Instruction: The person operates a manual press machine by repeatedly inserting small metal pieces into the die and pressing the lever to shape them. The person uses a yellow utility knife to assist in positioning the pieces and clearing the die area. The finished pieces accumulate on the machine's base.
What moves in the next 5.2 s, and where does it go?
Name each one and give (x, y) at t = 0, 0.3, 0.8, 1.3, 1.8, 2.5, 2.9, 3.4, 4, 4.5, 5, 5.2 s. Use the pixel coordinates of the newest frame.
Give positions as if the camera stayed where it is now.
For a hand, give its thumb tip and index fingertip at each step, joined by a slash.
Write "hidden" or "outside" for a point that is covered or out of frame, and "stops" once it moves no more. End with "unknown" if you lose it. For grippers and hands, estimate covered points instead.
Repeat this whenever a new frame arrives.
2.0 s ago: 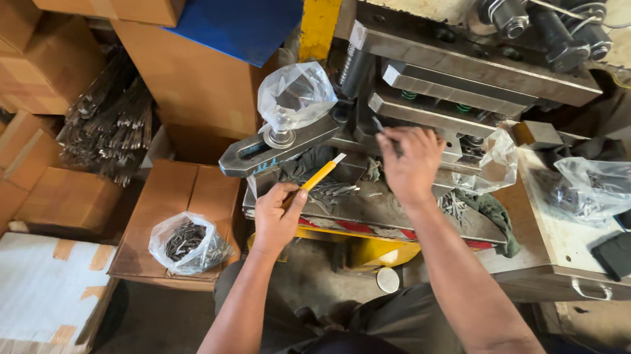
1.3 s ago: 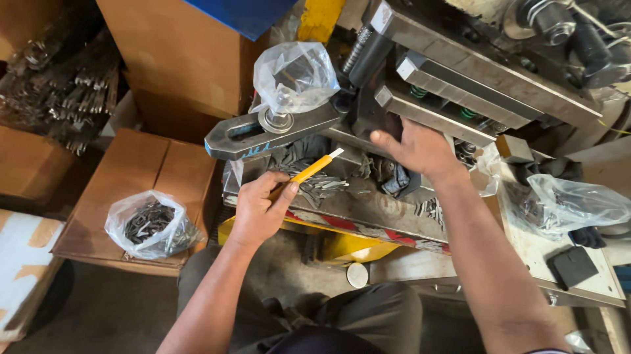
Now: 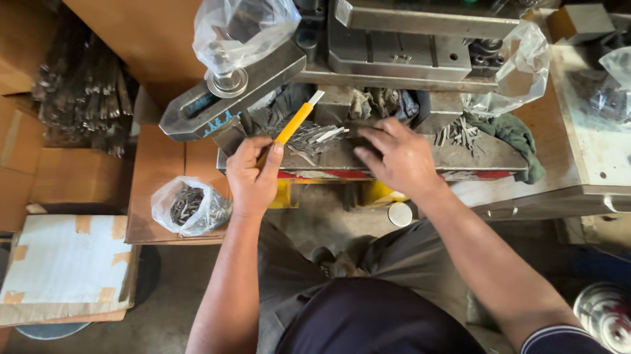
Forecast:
yellow utility knife: (294, 123) (288, 123) (278, 116) hidden hidden (317, 129) (316, 127) (314, 126) (311, 129) (314, 129) (320, 122) (322, 117)
left hand: (279, 146)/(272, 143) (273, 145)/(267, 142) (264, 142)/(260, 139) (324, 98)/(317, 88) (337, 98)/(328, 90) (307, 153)/(299, 148) (308, 149)/(299, 145) (305, 149)/(296, 143) (303, 152)/(294, 146) (304, 152)/(295, 147) (309, 147)/(300, 144) (310, 143)/(302, 141)
right hand: (357, 151)/(361, 131) (354, 175)/(357, 153) (359, 169)/(358, 159) (266, 173)/(261, 164) (255, 155)/(250, 146) (420, 108)/(430, 73) (390, 57)/(414, 18) (388, 50)/(416, 1) (396, 64)/outside (397, 73)/outside (390, 74)/outside (390, 71)/(422, 2)

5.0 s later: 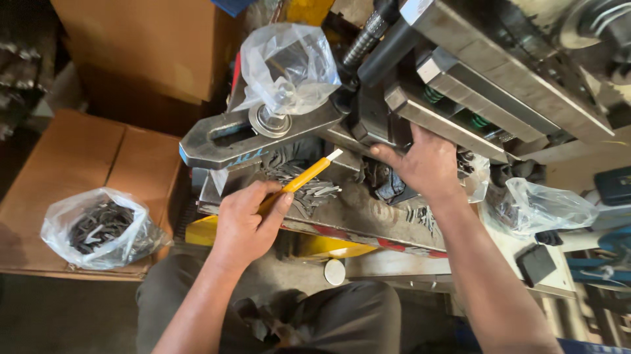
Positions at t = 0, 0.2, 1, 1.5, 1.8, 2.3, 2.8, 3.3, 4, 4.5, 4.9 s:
yellow utility knife: (306, 176) (308, 172) (436, 149) (438, 154) (415, 142) (400, 134) (407, 149) (420, 149) (300, 175) (291, 182) (296, 183)
left hand: (289, 197)/(280, 192) (290, 194)/(283, 189) (429, 152)/(419, 153) (429, 161)/(419, 158) (405, 144)/(397, 142) (392, 135)/(384, 130) (397, 149)/(388, 146) (410, 152)/(401, 150) (300, 193)/(289, 179) (287, 199)/(279, 187) (290, 200)/(283, 185)
right hand: (372, 151)/(406, 102) (373, 149)/(408, 105) (394, 230)/(392, 220) (394, 231)/(392, 220) (396, 233)/(394, 224) (399, 236)/(399, 224) (398, 238)/(400, 224) (398, 237)/(399, 224) (431, 216)/(456, 193) (435, 175)/(452, 150) (454, 178)/(465, 167)

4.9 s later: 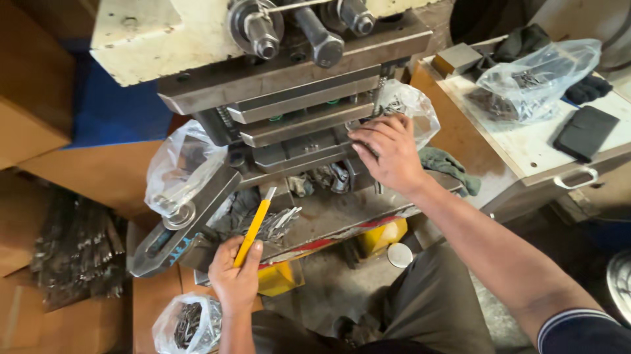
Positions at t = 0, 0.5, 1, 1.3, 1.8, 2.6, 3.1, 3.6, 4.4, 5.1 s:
right hand: (355, 147)/(352, 135) (356, 145)/(355, 138) (426, 112)/(429, 97) (336, 188)/(336, 159) (291, 166)/(299, 116) (333, 142)/(334, 138) (332, 159)/(335, 127) (311, 147)/(322, 107) (309, 145)/(325, 100) (393, 189)/(390, 180)

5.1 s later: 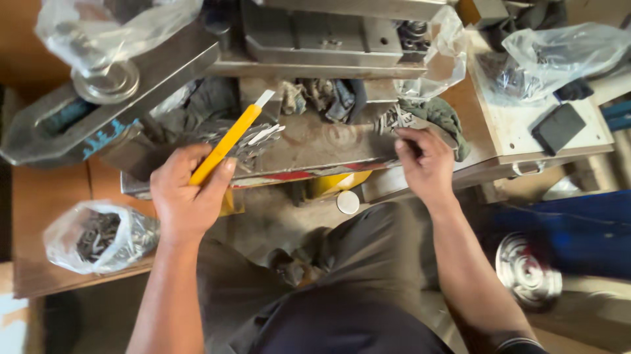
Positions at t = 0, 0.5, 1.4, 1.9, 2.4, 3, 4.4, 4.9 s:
yellow utility knife: (229, 141) (217, 135) (218, 147) (223, 146) (225, 144) stops
small flat metal strip: hidden hidden (393, 134) (367, 135) hidden hidden hidden hidden
right hand: (398, 142)/(400, 131) (424, 138)/(430, 125) (406, 143)/(407, 137) (377, 142)/(381, 137) (367, 140)/(372, 138) (340, 133)/(337, 122) (320, 35)/outside (324, 38)/outside

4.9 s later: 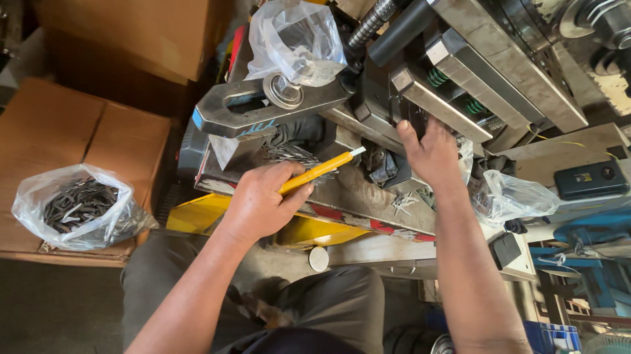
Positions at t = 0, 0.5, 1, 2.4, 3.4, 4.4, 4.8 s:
yellow utility knife: (318, 171) (318, 170) (319, 169) (317, 157) (310, 163) (322, 147) (421, 133)
left hand: (309, 189)/(300, 173) (309, 187)/(301, 170) (309, 187)/(301, 170) (311, 174)/(301, 160) (304, 179)/(297, 167) (306, 166)/(302, 158) (417, 138)/(408, 132)
right hand: (402, 124)/(429, 104) (403, 129)/(429, 107) (390, 134)/(428, 109) (397, 190)/(409, 176) (385, 201)/(380, 204) (392, 213)/(389, 212) (392, 214)/(391, 215)

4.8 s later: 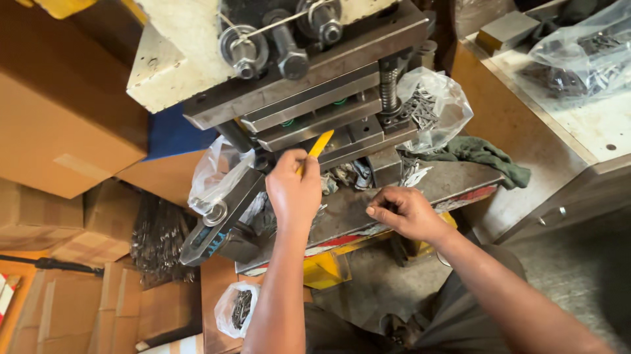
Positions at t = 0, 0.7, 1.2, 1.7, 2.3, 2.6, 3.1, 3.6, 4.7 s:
yellow utility knife: (317, 149) (330, 155) (277, 215) (279, 218) (292, 191) (307, 153) (311, 145) (336, 162) (282, 221)
left hand: (312, 158)/(307, 157) (323, 174)/(319, 172) (269, 238)/(267, 236) (270, 241)/(268, 237) (282, 217)/(278, 214) (302, 157)/(297, 158) (306, 149)/(303, 149) (325, 181)/(323, 180) (276, 238)/(272, 235)
right hand: (370, 212)/(377, 211) (369, 212)/(374, 209) (347, 159)/(358, 114) (388, 132)/(390, 129) (411, 182)/(411, 178) (409, 187)/(412, 181) (405, 187)/(409, 180) (403, 185)/(407, 172) (358, 140)/(361, 138)

